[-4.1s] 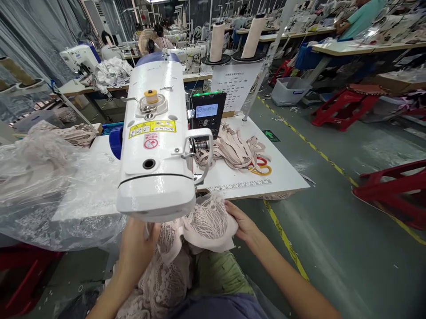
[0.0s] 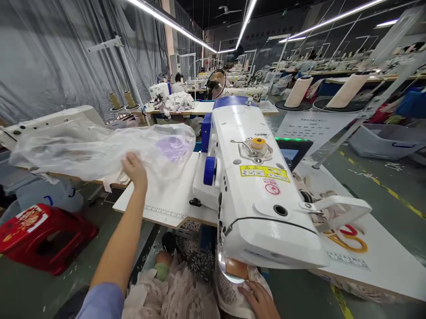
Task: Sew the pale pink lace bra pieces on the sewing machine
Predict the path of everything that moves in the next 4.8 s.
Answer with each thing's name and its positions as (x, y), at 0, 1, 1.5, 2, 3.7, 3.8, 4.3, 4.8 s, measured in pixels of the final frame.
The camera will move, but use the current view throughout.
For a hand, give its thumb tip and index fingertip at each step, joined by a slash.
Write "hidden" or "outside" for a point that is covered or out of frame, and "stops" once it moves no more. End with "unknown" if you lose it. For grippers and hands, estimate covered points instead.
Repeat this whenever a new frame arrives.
pale pink lace bra: (238, 291) (256, 292) (256, 292) hidden hidden hidden hidden hidden
pale pink lace bra: hidden hidden hidden outside (244, 299) (247, 299) (261, 301) outside
large clear plastic bag: (106, 152) (148, 169) stops
left hand: (128, 154)/(137, 153) outside unknown
right hand: (253, 314)/(238, 289) outside unknown

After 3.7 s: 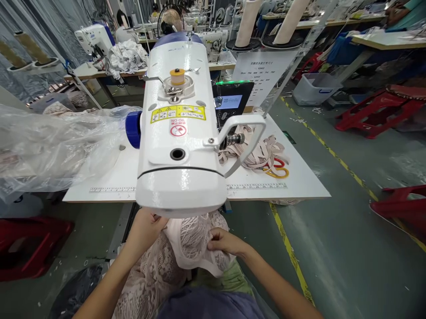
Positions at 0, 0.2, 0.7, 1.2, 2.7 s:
pale pink lace bra: (195, 242) (197, 241) (200, 242) (204, 261) (190, 235)
left hand: (169, 211)/(166, 222) (169, 211)/(166, 221) (231, 303)/(236, 267) (196, 248)/(183, 262) (164, 199)/(162, 199)
right hand: (206, 246)/(206, 248) (215, 241)/(215, 250) (232, 279)/(232, 290) (204, 250)/(205, 254) (199, 208)/(197, 197)

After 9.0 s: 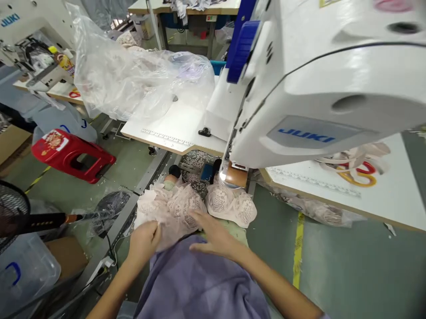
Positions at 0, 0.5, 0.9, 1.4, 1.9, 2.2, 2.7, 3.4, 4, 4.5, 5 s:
pale pink lace bra: (174, 213) (234, 247) (236, 230) (234, 192) (233, 191) (229, 190) (238, 195) (245, 227) (237, 191) (236, 188) (233, 188)
left hand: (161, 225)/(155, 238) (218, 214)/(211, 220) (247, 221)/(240, 230) (228, 166)/(210, 173) (225, 162)/(214, 171) (218, 161)/(211, 167) (218, 159)/(205, 166) (245, 219)/(229, 220) (230, 164)/(218, 169) (223, 158)/(218, 160) (218, 154)/(211, 159)

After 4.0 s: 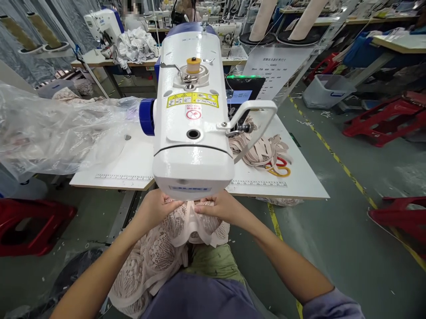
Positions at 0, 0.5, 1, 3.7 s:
left hand: (182, 200)/(174, 207) (177, 194)/(173, 198) (172, 192)/(166, 198) (168, 200)/(165, 193)
right hand: (194, 208)/(202, 212) (194, 203)/(197, 198) (202, 201)/(195, 192) (198, 200)/(215, 208)

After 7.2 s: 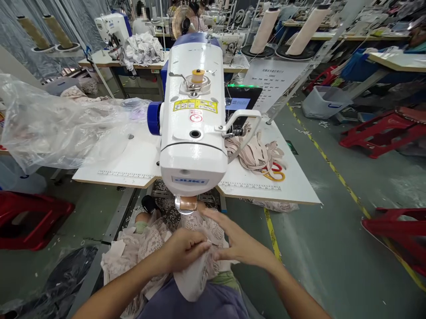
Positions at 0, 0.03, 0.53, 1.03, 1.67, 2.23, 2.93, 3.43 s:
pale pink lace bra: (195, 264) (195, 263) (190, 222) (189, 221) (197, 225) (204, 250) (195, 226) (192, 219)
left hand: (207, 244)/(198, 254) (206, 242)/(197, 252) (180, 197)/(163, 208) (176, 196)/(170, 205) (172, 196)/(169, 202) (225, 286)/(226, 250) (188, 208)/(172, 218) (175, 193)/(167, 197)
right hand: (213, 256)/(205, 217) (210, 253)/(204, 223) (194, 197)/(210, 207) unknown

